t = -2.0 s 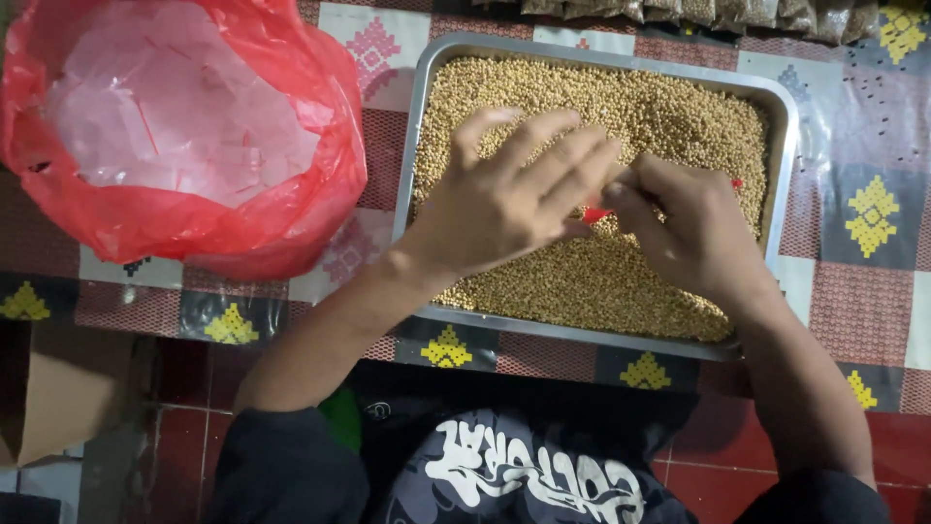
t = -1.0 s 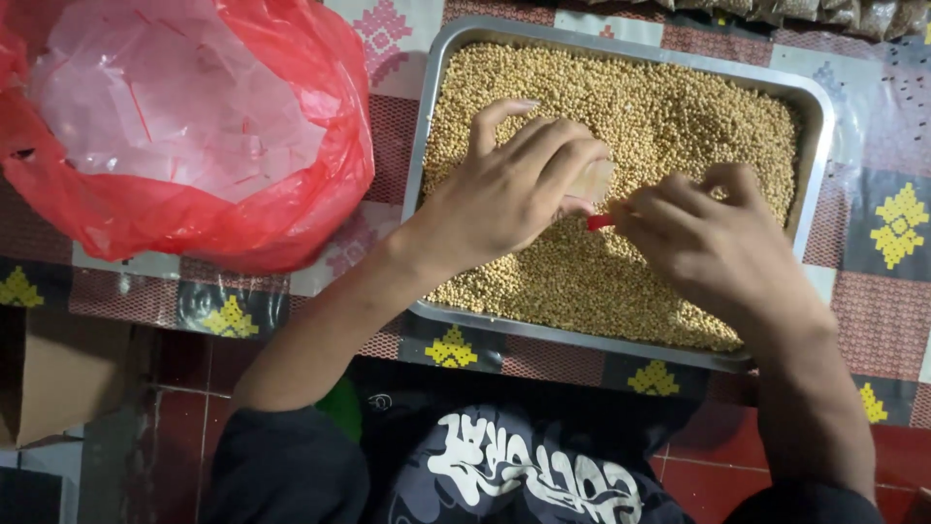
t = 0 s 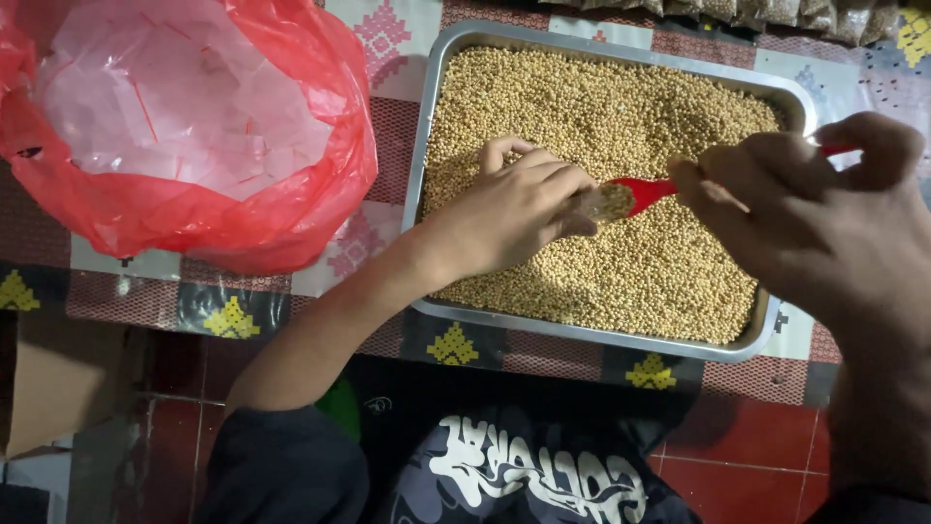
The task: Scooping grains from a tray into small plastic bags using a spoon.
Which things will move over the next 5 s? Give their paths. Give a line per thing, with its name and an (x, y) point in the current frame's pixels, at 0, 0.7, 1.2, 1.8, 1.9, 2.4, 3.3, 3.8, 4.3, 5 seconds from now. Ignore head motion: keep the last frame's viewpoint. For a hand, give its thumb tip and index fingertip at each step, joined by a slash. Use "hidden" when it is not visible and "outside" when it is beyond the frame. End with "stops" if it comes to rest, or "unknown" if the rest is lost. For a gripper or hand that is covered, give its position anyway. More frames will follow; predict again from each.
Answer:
red plastic spoon: (666, 188) (632, 212) (710, 170) (651, 203) (650, 207) (667, 215) stops
small clear zip bag: (585, 205) (577, 162) (592, 198) (585, 165) (584, 161) (605, 185) (599, 191) (595, 209) (627, 205) hidden
left hand: (591, 237)/(584, 214) (578, 176)/(615, 153) (595, 223)/(597, 190) (579, 186)/(627, 159) (575, 159)/(630, 153) (584, 192)/(636, 169) (617, 211)/(612, 178) (610, 236)/(597, 192) (600, 203)/(580, 191) (596, 209)/(594, 152)
right hand: (730, 151)/(686, 159) (681, 233)/(633, 209) (742, 138)/(712, 152) (691, 222)/(659, 204) (652, 224)/(651, 191) (609, 195)/(647, 148) (638, 181)/(640, 185) (622, 196)/(633, 202) (639, 219)/(662, 173) unknown

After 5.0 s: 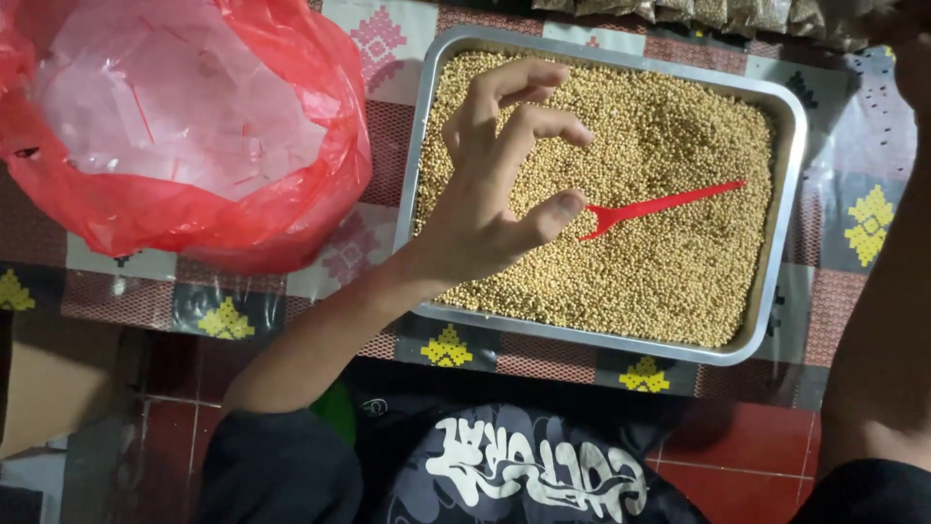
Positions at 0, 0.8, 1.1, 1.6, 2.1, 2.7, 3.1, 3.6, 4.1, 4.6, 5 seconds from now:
red plastic spoon: (655, 205) (655, 205) (655, 205) (655, 205) (655, 205) (655, 205) (655, 205) (674, 169) (659, 193) (672, 173) (728, 134)
small clear zip bag: hidden hidden hidden (197, 99) (561, 124) (612, 175) (596, 167) (581, 167) (574, 176) (580, 190) (578, 156)
left hand: (580, 199)/(581, 144) (545, 219)/(556, 157) (228, 122)/(198, 68) (174, 97)/(181, 78) (499, 101)/(493, 98) (629, 227)/(631, 112) (605, 200)/(612, 122) (593, 211)/(610, 131) (590, 217)/(600, 143) (588, 213)/(603, 159) (596, 183)/(600, 123)

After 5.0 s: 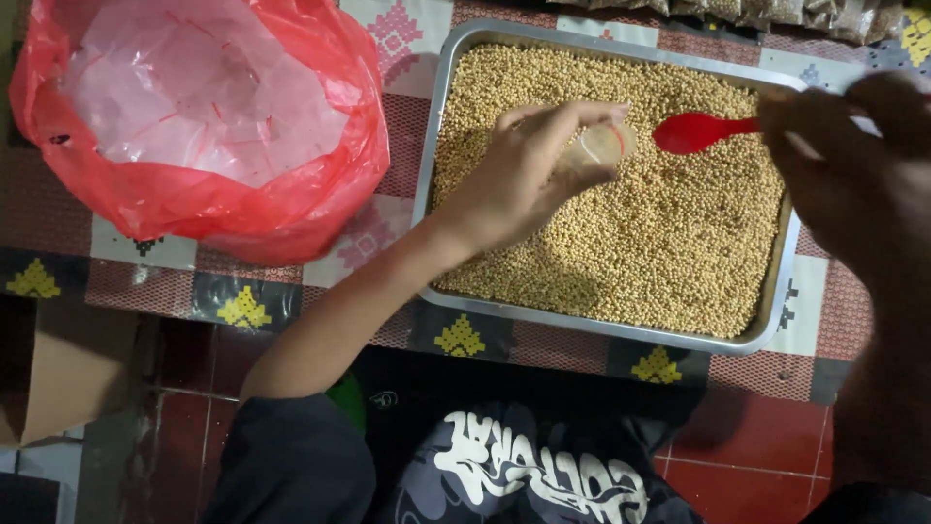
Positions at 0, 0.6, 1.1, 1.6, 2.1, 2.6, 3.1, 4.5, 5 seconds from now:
red plastic spoon: (742, 125) (696, 166) (688, 126) (750, 81) (646, 165) (711, 116) (777, 78) (652, 195) (652, 195)
small clear zip bag: (594, 148) (579, 143) (592, 166) (581, 126) (564, 134) (591, 174) (583, 168) (607, 199) (631, 198)
left hand: (612, 175)/(615, 116) (591, 145)/(618, 147) (616, 188)/(625, 148) (577, 126)/(607, 58) (562, 107)/(599, 71) (599, 159)/(626, 116) (576, 156)/(633, 112) (619, 197)/(613, 183) (613, 199)/(606, 192)
right hand: (759, 113)/(779, 126) (724, 158)/(704, 158) (710, 104)/(717, 104) (788, 65)/(771, 60) (677, 164)/(652, 159) (721, 111)/(725, 100) (805, 58)/(832, 68) (620, 188)/(635, 196) (659, 191)/(679, 199)

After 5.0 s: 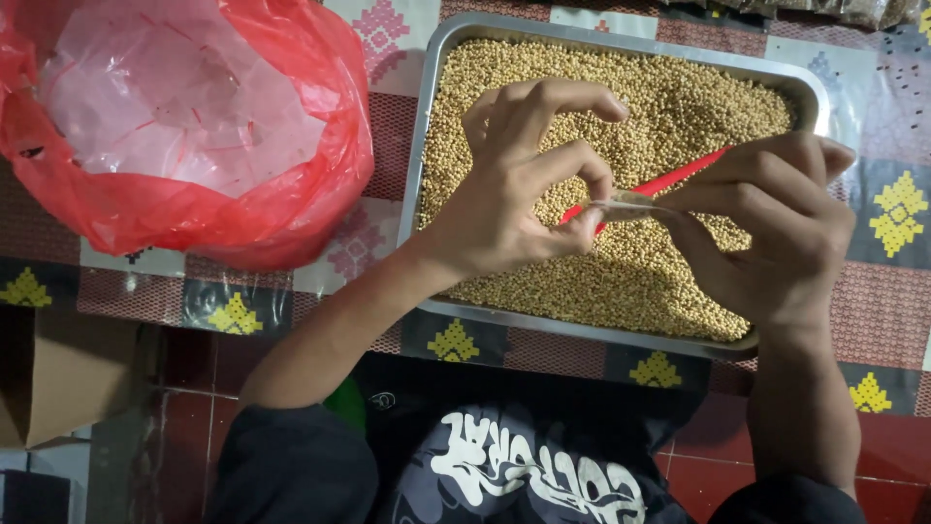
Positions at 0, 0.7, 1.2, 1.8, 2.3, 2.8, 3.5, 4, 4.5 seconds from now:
small clear zip bag: (623, 205) (649, 186) hidden hidden hidden hidden hidden hidden hidden
small clear zip bag: hidden hidden hidden hidden hidden hidden hidden (110, 99) (680, 209)
left hand: (603, 208)/(596, 200) (632, 226)/(635, 162) (635, 11)/outside (616, 12)/outside unknown
right hand: (652, 198)/(672, 206) (691, 181)/(701, 179) (783, 101)/(774, 78) (776, 116)/(768, 86) (766, 115)/(762, 88) (681, 197)/(650, 181) (648, 209)/(635, 182) (655, 200)/(641, 174) (719, 217)/(734, 181)

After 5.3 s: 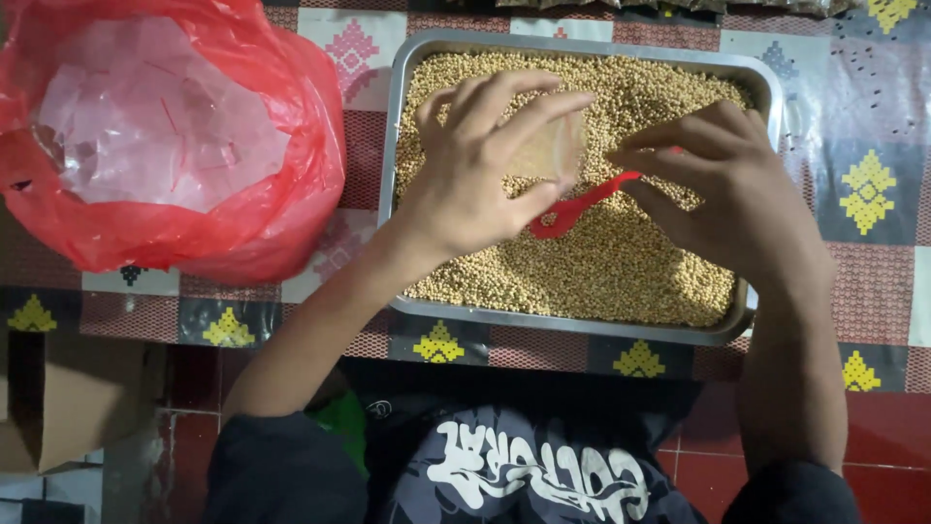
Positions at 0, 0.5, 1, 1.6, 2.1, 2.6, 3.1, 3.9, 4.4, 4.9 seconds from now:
red plastic spoon: (607, 188) (639, 164) (601, 198) (631, 174) (740, 173) (681, 250) (641, 231) (608, 214) (615, 210) (641, 196)
small clear zip bag: (545, 150) (517, 180) (517, 181) (532, 206) (534, 195) (528, 187) (528, 213) (536, 223) (539, 203) (513, 195)
left hand: (560, 189)/(575, 98) (545, 225)/(546, 132) (549, 219)/(546, 137) (560, 239)/(558, 168) (560, 236)/(557, 155) (535, 229)/(564, 167) (548, 245)/(545, 179) (559, 239)/(571, 176) (548, 238)/(549, 132) (540, 208)/(536, 118)
right hand: (621, 187)/(613, 161) (695, 159)/(656, 147) (636, 209)/(600, 191) (674, 163)/(637, 166) (770, 164)/(800, 167) (673, 247)/(688, 256) (645, 235)/(646, 223) (642, 190)/(631, 226) (649, 211)/(621, 217) (656, 201)/(648, 186)

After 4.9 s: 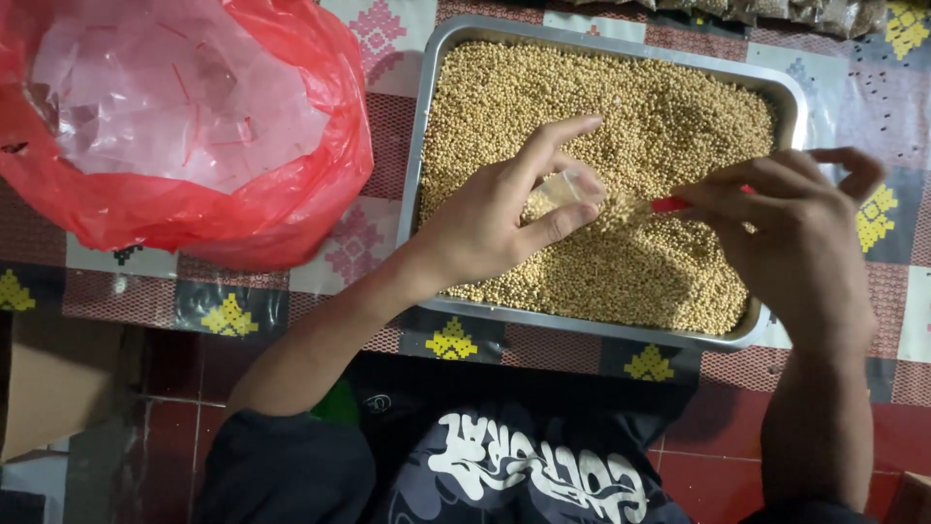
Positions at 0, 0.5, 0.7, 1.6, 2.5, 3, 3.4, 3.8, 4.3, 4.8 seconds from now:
red plastic spoon: (673, 204) (660, 199) (650, 211) (630, 217) (649, 213) (670, 192) (669, 206) (669, 204) (649, 208) hidden
small clear zip bag: (561, 195) (553, 189) (559, 199) (565, 196) (582, 214) (567, 174) (581, 201) (583, 213) (566, 159) (595, 227)
left hand: (591, 211)/(591, 118) (580, 206)/(580, 114) (586, 219)/(588, 125) (583, 224)/(592, 130) (598, 240)/(615, 157) (584, 198)/(591, 110) (600, 223)/(603, 140) (604, 242)/(614, 153) (564, 173)/(579, 106) (588, 214)/(639, 194)
right hand: (688, 209)/(682, 194) (697, 189)/(678, 189) (690, 210)/(664, 206) (653, 232)/(627, 209) (686, 207)/(671, 213) (704, 198)/(676, 182) (698, 206)/(684, 197) (700, 184)/(677, 195) (673, 224)/(657, 201) (634, 215)/(623, 206)

